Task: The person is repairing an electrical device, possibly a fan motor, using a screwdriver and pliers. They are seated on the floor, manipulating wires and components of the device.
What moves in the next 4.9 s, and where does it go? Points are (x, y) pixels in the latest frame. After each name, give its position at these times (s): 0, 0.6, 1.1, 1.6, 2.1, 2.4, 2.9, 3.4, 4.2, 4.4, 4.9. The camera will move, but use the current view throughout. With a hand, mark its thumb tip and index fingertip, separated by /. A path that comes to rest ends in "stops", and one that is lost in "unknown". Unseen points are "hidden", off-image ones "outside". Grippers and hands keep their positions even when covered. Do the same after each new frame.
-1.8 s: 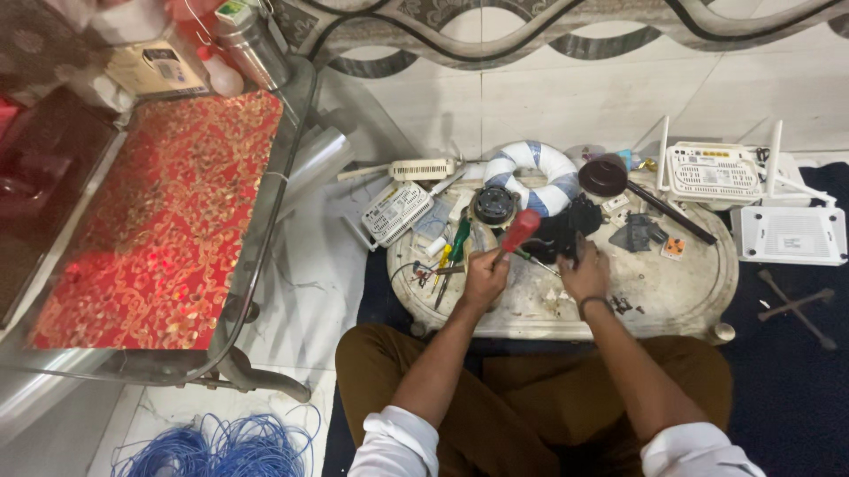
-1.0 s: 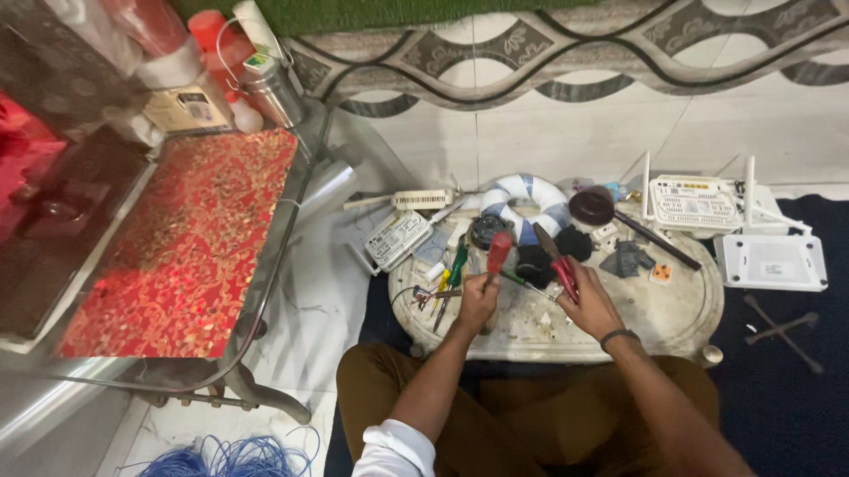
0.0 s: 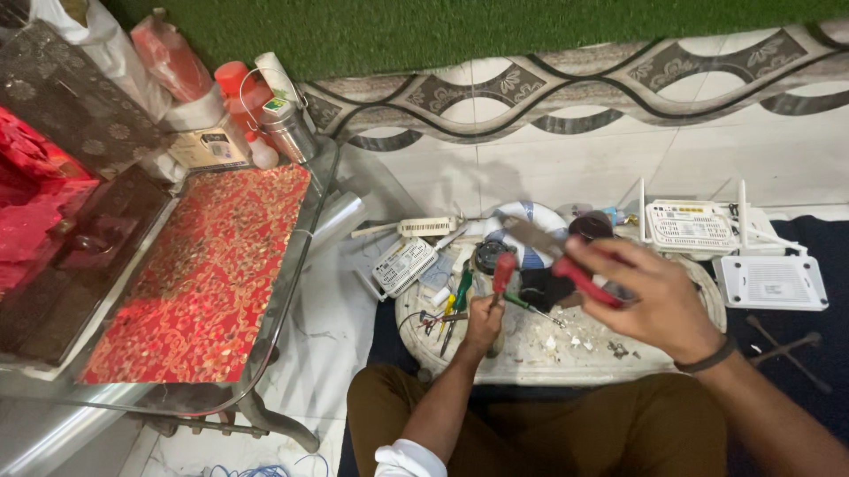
red-handled screwdriver: (497, 293) (500, 295) (498, 293) (495, 295) (506, 294) (508, 294) (501, 292) (505, 297) (510, 292) (504, 291) (478, 302)
red-handled pliers: (562, 260) (585, 225) (547, 248) (552, 251) (562, 248) (573, 249) (591, 244) (590, 229) (583, 231) (544, 266) (577, 270)
left hand: (502, 302)/(498, 315) (501, 305)/(498, 316) (501, 304)/(497, 317) (499, 305)/(495, 317) (508, 304)/(516, 295) (508, 304)/(517, 286) (502, 301)/(501, 314) (511, 304)/(506, 317) (507, 307)/(506, 313) (506, 305)/(503, 314) (479, 316)/(476, 327)
right hand: (575, 303)/(564, 247) (600, 269)/(604, 210) (569, 288)/(560, 231) (570, 291)/(562, 233) (578, 288)/(569, 230) (592, 284)/(580, 222) (580, 281)/(582, 224) (585, 265)/(587, 212) (593, 280)/(600, 214) (566, 291)/(554, 233) (581, 307)/(585, 253)

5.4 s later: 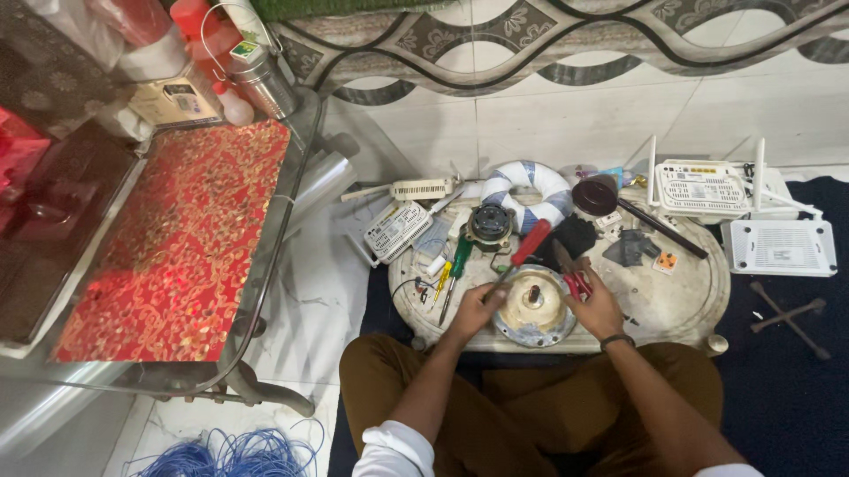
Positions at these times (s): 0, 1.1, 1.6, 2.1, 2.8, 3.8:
red-handled screwdriver: (512, 266) (513, 248) (481, 241) (459, 240) (459, 241) (461, 248)
round cream fan motor housing: (533, 305) (532, 294) (511, 281) (498, 278) (502, 278) (508, 273)
left hand: (504, 297)/(506, 292) (510, 275)/(506, 278) (479, 265)/(492, 280) (468, 258)/(478, 272) (473, 261)/(482, 273) (473, 268)/(481, 283)
right hand: (567, 300)/(587, 263) (548, 327)/(564, 276) (518, 315)/(541, 257) (512, 294)/(513, 243) (508, 286)/(533, 251) (506, 287)/(538, 242)

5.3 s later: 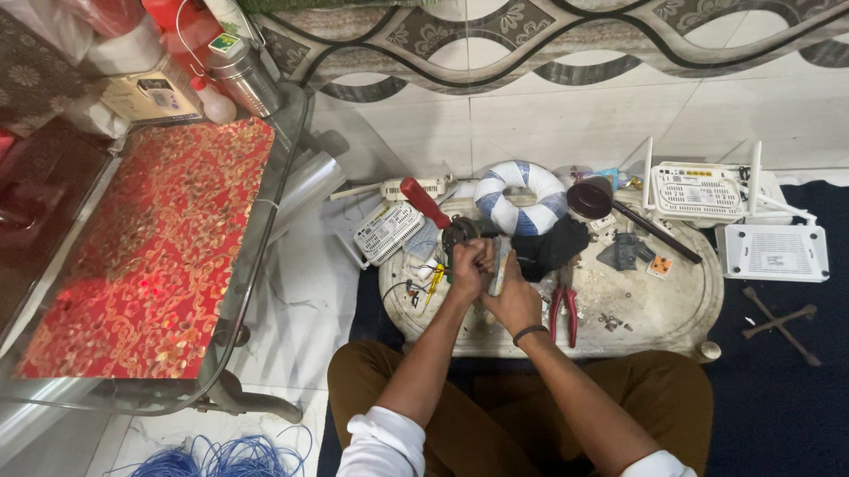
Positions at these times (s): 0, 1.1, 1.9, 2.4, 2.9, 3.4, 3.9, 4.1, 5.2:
red-handled screwdriver: (446, 227) (500, 248) (480, 250) (472, 244) (459, 238) (469, 235) (476, 238) stops
red-handled pliers: (564, 299) (564, 299) (564, 299) (564, 299) (564, 299) (557, 299) (562, 282) (559, 235) (547, 154)
left hand: (479, 244)/(472, 261) (509, 257)/(502, 265) (487, 256)/(486, 262) (485, 252)/(486, 232) (488, 250)/(482, 234) (487, 234)/(482, 258) (492, 238)/(487, 260) stops
right hand: (479, 293)/(517, 250) (485, 291)/(506, 259) (487, 275)/(490, 228) (470, 250)/(461, 238) (460, 248)/(454, 232) (526, 270)/(560, 242) (545, 299)/(560, 288) (553, 270)/(564, 229) (577, 206)/(579, 110)

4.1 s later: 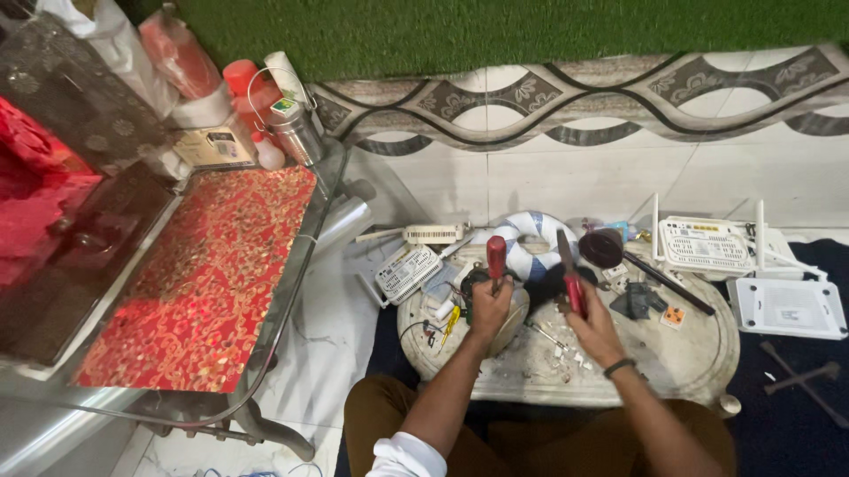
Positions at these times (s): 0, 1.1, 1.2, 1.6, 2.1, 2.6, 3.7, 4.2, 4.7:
red-handled pliers: (572, 278) (558, 197) (542, 218) (562, 212) (554, 193) (529, 217) (515, 248) (510, 246) (519, 249)
right hand: (566, 312)/(577, 274) (584, 244)/(584, 165) (567, 267)/(551, 200) (574, 258)/(580, 174) (566, 241)/(562, 166) (543, 256)/(552, 239) (576, 275)/(542, 228) (563, 268)/(530, 224) (571, 284)/(541, 229)

